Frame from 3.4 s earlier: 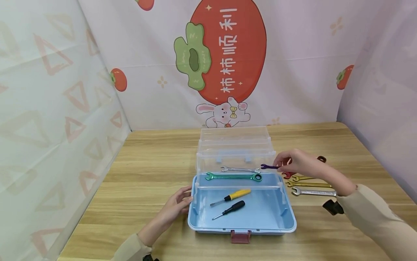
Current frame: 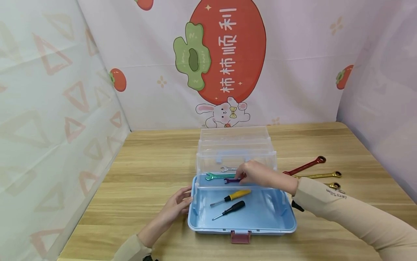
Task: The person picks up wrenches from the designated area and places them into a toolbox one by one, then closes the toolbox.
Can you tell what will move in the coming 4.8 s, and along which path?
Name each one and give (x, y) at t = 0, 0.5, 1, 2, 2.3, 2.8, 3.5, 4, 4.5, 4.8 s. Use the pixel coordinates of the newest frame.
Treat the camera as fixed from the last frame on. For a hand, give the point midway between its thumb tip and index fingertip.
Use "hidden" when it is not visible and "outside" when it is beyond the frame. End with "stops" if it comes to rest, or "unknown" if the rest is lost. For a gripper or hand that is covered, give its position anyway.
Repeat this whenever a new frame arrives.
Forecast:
right hand: (238, 185) (237, 184) (238, 182) (267, 170) (277, 170) (294, 175) (307, 187) (309, 191) (308, 195) (307, 195)

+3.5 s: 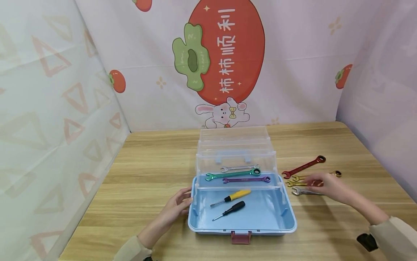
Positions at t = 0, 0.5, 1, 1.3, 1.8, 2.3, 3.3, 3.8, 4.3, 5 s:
large silver open-end wrench: (313, 192) (311, 192) (310, 192) (309, 192) (309, 192) (309, 192) (310, 194) (310, 194) (309, 188) (305, 178)
right hand: (307, 187) (309, 191) (308, 194) (307, 195) (308, 194) (308, 193) (310, 196) (311, 197) (310, 192) (306, 180)

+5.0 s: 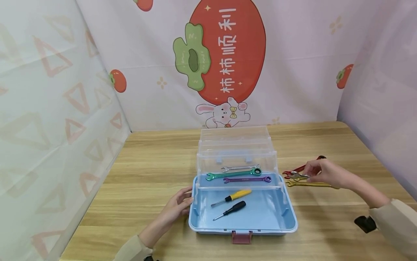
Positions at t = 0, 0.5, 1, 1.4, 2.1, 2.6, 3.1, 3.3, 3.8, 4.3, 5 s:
large silver open-end wrench: (306, 178) (301, 170) (289, 166) (273, 167) (246, 170) (235, 174) (230, 180) (229, 182) (231, 183) (233, 183) (239, 184)
right hand: (307, 180) (301, 174) (288, 168) (271, 169) (245, 170) (236, 176) (230, 182) (229, 183) (229, 184) (228, 185) (230, 181)

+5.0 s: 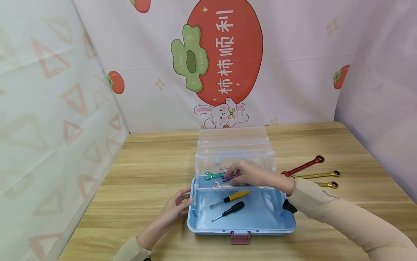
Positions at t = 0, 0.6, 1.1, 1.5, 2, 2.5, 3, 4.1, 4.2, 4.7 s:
gold ratchet wrench: (322, 184) (322, 184) (322, 184) (322, 184) (322, 184) (322, 184) (304, 183) stops
right hand: (228, 182) (242, 175) (259, 170) (274, 169) (293, 174) (303, 184) (304, 186) stops

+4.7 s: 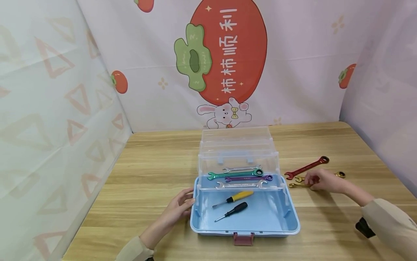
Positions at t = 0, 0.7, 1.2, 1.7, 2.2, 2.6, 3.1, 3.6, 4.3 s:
gold ratchet wrench: (309, 186) (308, 185) (307, 178) (310, 167) (305, 153) (294, 144) (278, 139) (263, 139) (245, 143)
right hand: (310, 187) (310, 187) (311, 179) (313, 169) (308, 154) (295, 145) (279, 141) (264, 140) (244, 143)

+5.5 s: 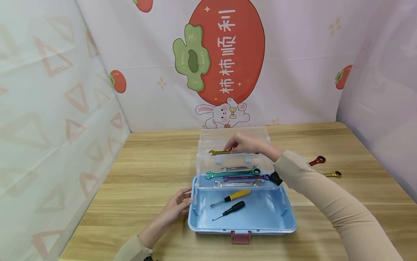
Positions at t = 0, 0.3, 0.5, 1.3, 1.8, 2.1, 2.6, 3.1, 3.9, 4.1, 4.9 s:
right hand: (228, 152) (228, 153) (228, 153) (228, 153) (237, 147) (251, 145) (273, 149) (289, 156) (298, 170) (300, 173) (303, 177)

